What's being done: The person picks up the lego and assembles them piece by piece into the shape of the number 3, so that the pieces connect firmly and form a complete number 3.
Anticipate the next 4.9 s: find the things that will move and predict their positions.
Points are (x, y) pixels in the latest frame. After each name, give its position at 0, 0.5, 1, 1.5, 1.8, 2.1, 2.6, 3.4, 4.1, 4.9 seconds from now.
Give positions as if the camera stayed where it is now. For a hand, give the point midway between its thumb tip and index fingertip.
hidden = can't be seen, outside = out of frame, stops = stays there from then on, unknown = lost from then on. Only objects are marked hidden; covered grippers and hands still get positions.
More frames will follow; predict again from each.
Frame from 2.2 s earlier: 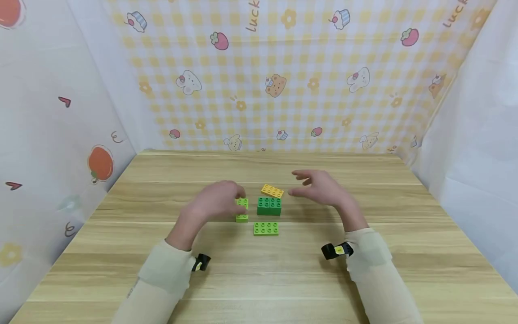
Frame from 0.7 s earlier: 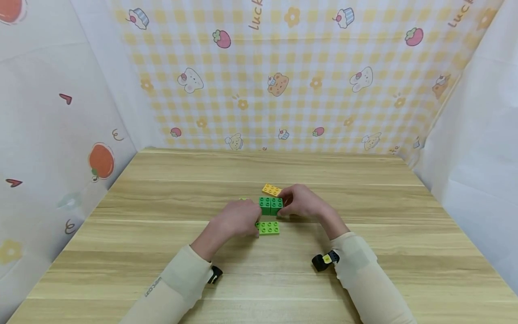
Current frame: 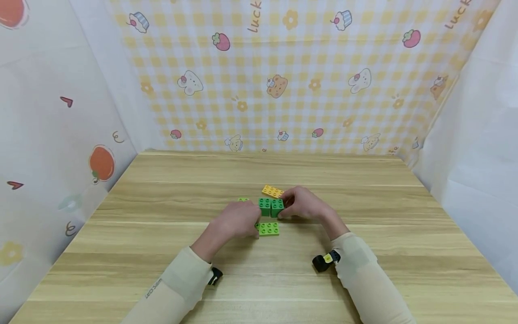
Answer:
right hand: (275, 211) (276, 211) (276, 213) (277, 214) (277, 215) (277, 216) (276, 218) stops

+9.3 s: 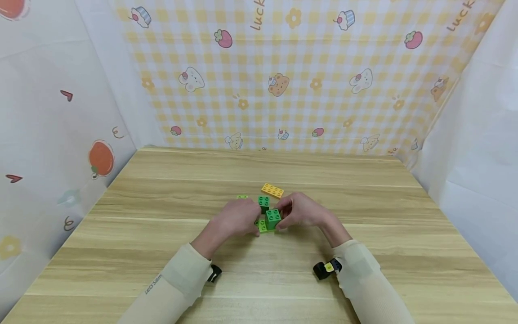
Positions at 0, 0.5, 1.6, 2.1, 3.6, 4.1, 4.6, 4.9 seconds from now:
left hand: (252, 233) (253, 233) (253, 234) (253, 234) (237, 213) stops

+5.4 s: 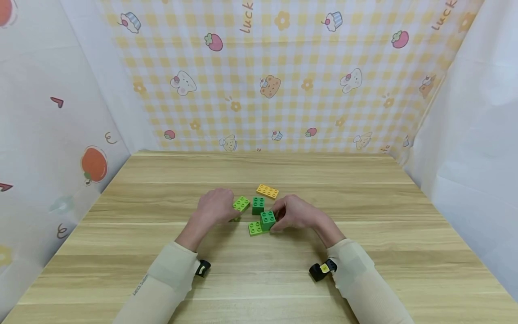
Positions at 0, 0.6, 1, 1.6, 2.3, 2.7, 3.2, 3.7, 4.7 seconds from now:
long lime green lego brick: (240, 205) (242, 202) (243, 198) (247, 197) (252, 201) (255, 203) (257, 206) (259, 208) (261, 212)
left hand: (230, 216) (228, 213) (230, 210) (232, 209) (240, 211) (243, 212) (246, 212) (247, 216) (248, 220)

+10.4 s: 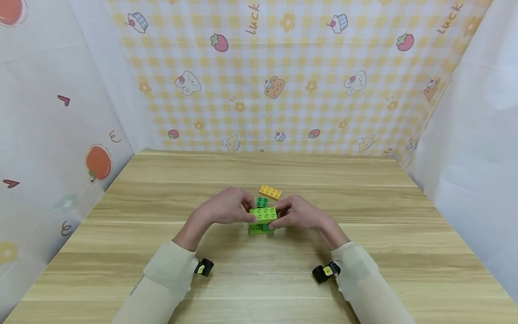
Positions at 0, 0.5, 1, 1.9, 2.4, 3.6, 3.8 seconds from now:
left hand: (252, 220) (252, 221) (251, 212) (249, 204) (254, 204) stops

